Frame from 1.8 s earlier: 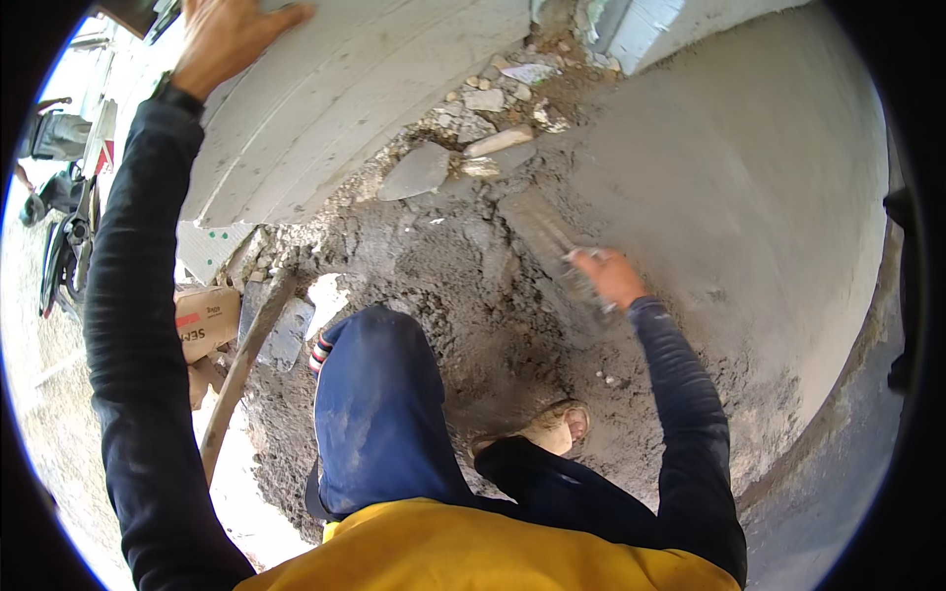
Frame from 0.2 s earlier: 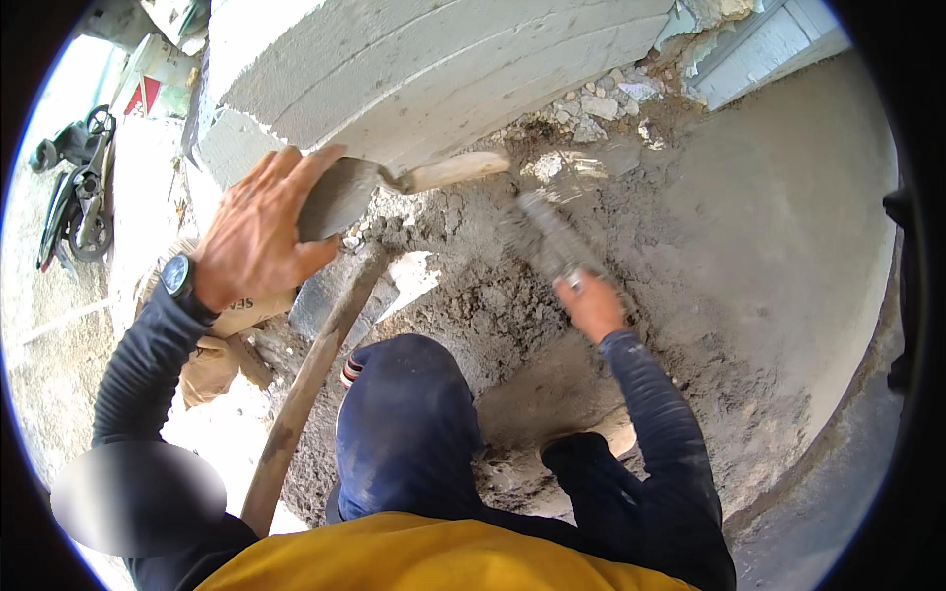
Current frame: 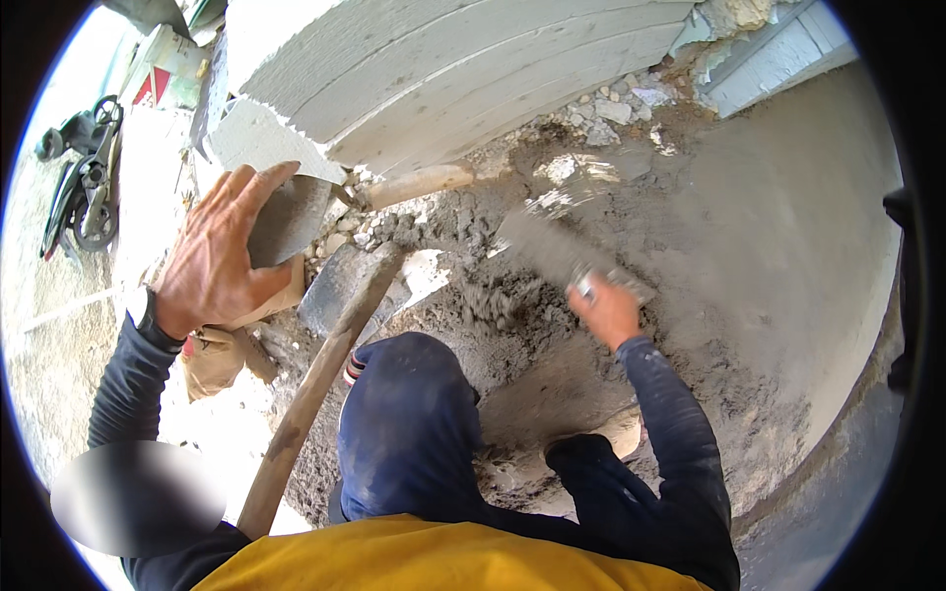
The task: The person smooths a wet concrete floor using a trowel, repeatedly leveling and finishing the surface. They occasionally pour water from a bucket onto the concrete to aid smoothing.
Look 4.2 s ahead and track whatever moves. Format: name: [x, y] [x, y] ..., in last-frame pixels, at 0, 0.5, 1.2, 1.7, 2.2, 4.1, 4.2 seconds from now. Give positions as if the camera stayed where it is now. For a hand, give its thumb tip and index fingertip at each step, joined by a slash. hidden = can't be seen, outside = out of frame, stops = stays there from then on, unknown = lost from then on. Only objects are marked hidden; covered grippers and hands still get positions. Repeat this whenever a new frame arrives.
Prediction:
rectangular finishing trowel: [569, 263] [526, 239] [674, 259] [673, 238] [671, 237] [663, 211] [664, 203]
wooden-handled masonry trowel: [307, 210] [237, 174] [217, 163] [270, 183] [343, 231] stops
left hand: [270, 270]/[285, 164] [194, 243]/[207, 115] [225, 186]/[194, 145] [233, 227]/[216, 170] outside outside outside
right hand: [568, 284]/[584, 279] [525, 268]/[540, 265] [659, 284]/[676, 291] [661, 263]/[672, 270] [653, 238]/[657, 255] [651, 213]/[632, 219] [650, 202]/[635, 209]

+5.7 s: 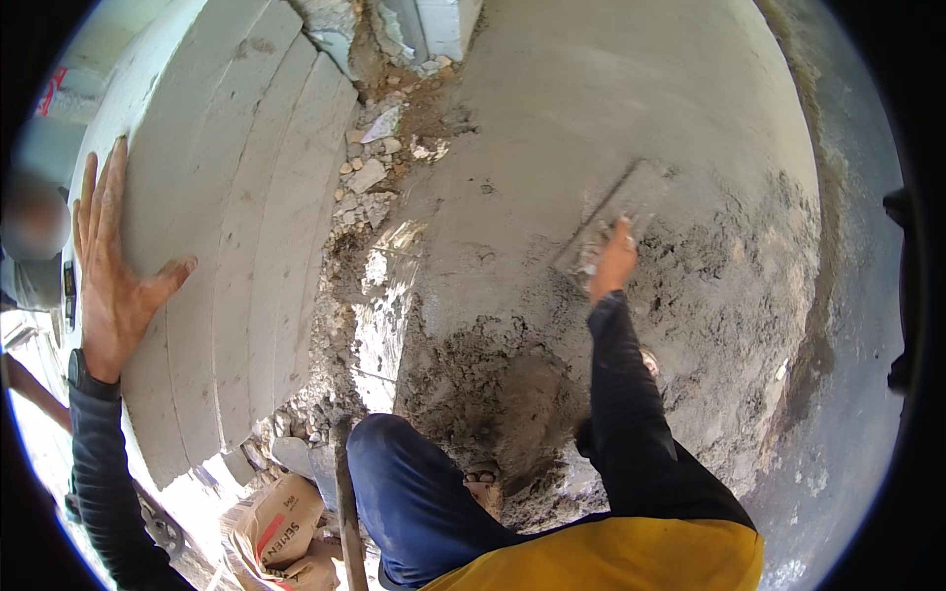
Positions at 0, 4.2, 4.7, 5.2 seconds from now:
rectangular finishing trowel: [613, 222] [591, 292] [675, 245] [605, 228]
right hand: [621, 213]/[602, 218] [611, 307]/[623, 302] [680, 266]/[692, 270] [621, 235]/[629, 243]

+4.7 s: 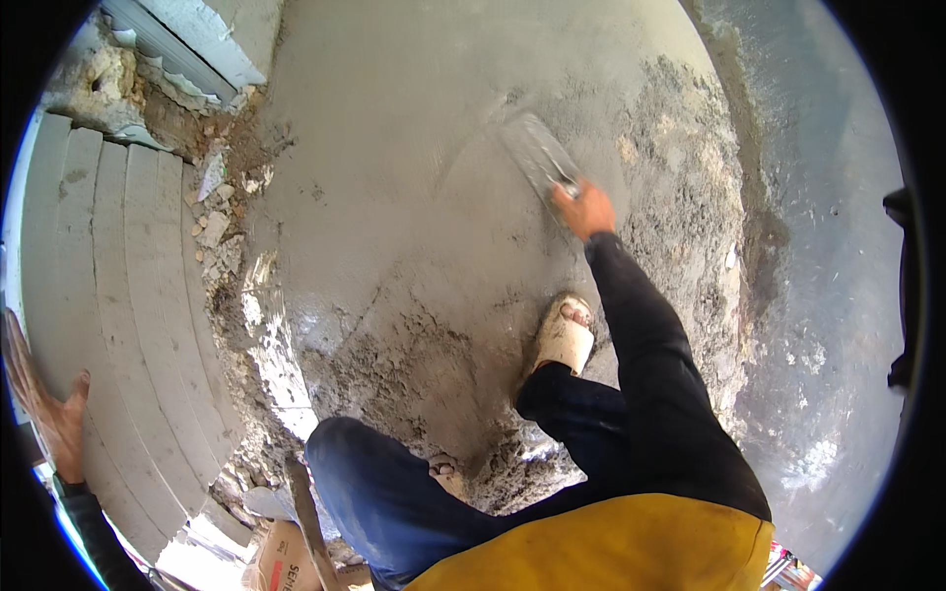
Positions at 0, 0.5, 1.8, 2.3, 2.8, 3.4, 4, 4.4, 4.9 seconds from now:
rectangular finishing trowel: [550, 170] [461, 182] [447, 299] [613, 185] [624, 199] [600, 320] [641, 343] [616, 371] [610, 468]
small cement-coated stone: hidden hidden hidden [581, 220] [581, 220] [581, 220] [560, 216] [769, 272] hidden
right hand: [561, 190]/[581, 190] [477, 183]/[495, 187] [466, 310]/[488, 293] [606, 203]/[624, 211] [634, 225]/[651, 221] [596, 350]/[610, 348] [640, 360]/[628, 369] [615, 389]/[607, 399] [598, 490]/[609, 497]

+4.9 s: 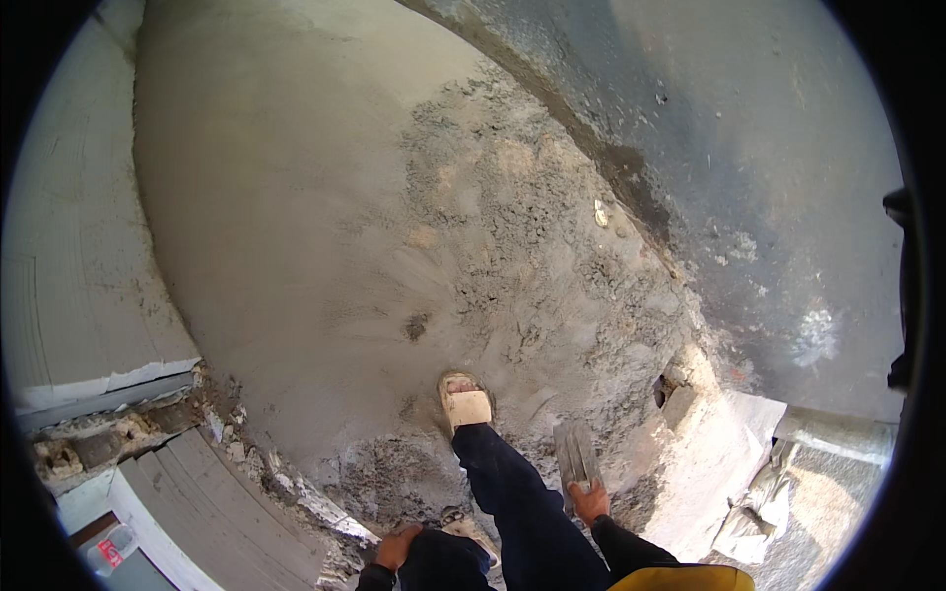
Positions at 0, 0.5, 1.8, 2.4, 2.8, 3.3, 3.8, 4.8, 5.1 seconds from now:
rectangular finishing trowel: [578, 461] [662, 449] outside outside outside outside outside outside outside
left hand: [431, 546]/[420, 526] outside outside outside outside outside outside outside outside
right hand: [569, 485]/[594, 480] [650, 443]/[662, 448] [515, 583]/[523, 558] outside outside outside outside outside outside

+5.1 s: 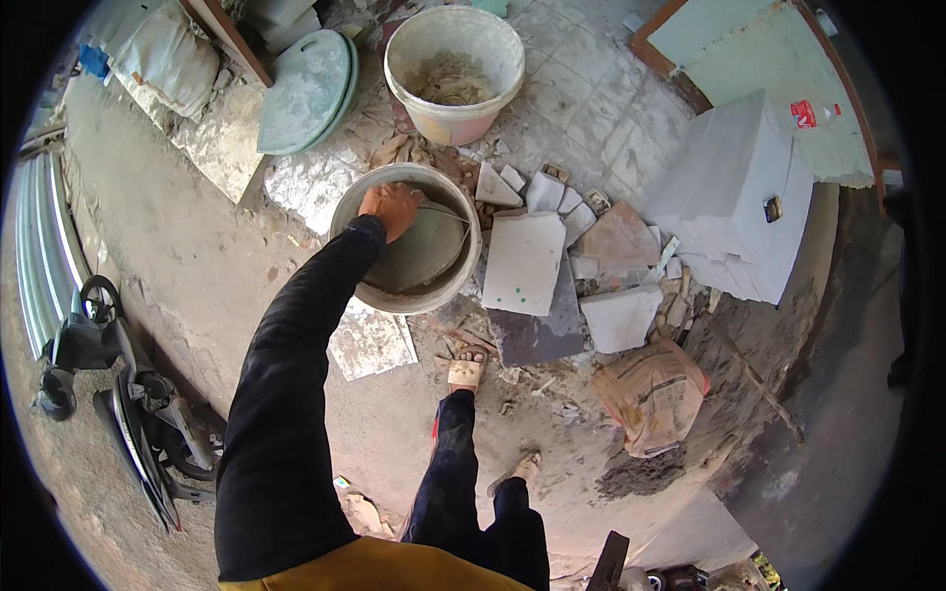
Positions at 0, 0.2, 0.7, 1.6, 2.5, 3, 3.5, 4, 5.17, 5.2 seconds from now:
rectangular finishing trowel: [609, 563] [605, 556] [600, 536] [590, 540] [621, 560] [702, 531] [778, 452] [800, 343] [792, 351] [790, 351]
olive-green bucket with wire handle: [417, 239] [406, 227] [421, 238] [455, 342] [743, 486] [805, 425] [831, 373] [815, 337] [821, 315] [822, 315]
left hand: [405, 213]/[414, 188] [399, 251]/[414, 225] [394, 225]/[395, 210] [382, 345]/[373, 331] [749, 488]/[747, 477] [814, 426]/[809, 411] [839, 377]/[836, 364] [825, 343]/[822, 334] [824, 310]/[825, 302] [825, 309]/[827, 301]
right hand: [604, 569]/[604, 567] [601, 569]/[601, 566] [596, 568]/[599, 554] [591, 551]/[590, 552] [628, 562]/[614, 562] [705, 534]/[697, 538] [783, 448]/[774, 456] [804, 347]/[799, 349] [795, 351]/[791, 353] [792, 353]/[788, 355]

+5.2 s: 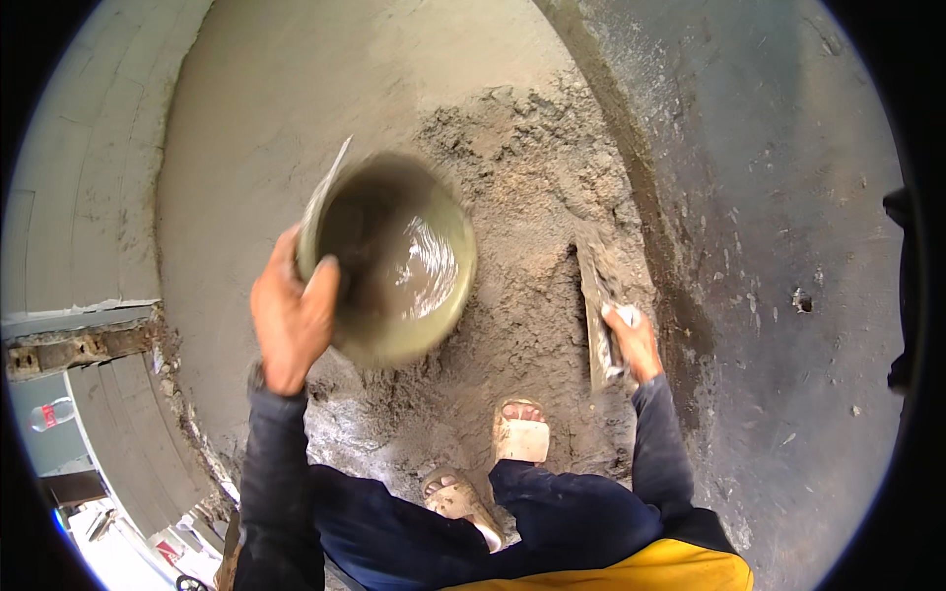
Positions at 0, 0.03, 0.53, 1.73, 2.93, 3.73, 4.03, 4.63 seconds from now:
rectangular finishing trowel: [602, 313] [598, 314] [571, 269] [580, 182] [586, 307] [558, 158] [605, 213] [576, 151]
olive-green bucket with wire handle: [387, 259] [392, 245] [438, 166] [278, 387] [336, 231] [345, 218] [288, 345] [263, 378]
left hand: [324, 268]/[311, 231] [334, 249]/[319, 210] [367, 160]/[362, 129] [218, 423]/[209, 397] [289, 246]/[267, 215] [264, 239]/[254, 212] [219, 383]/[207, 356] [208, 421]/[201, 391]
right hand: [606, 308]/[607, 318] [602, 322]/[604, 329] [577, 299]/[592, 296] [584, 171]/[580, 195] [588, 321]/[589, 326] [562, 182]/[584, 183] [609, 213]/[615, 227] [577, 148]/[574, 161]

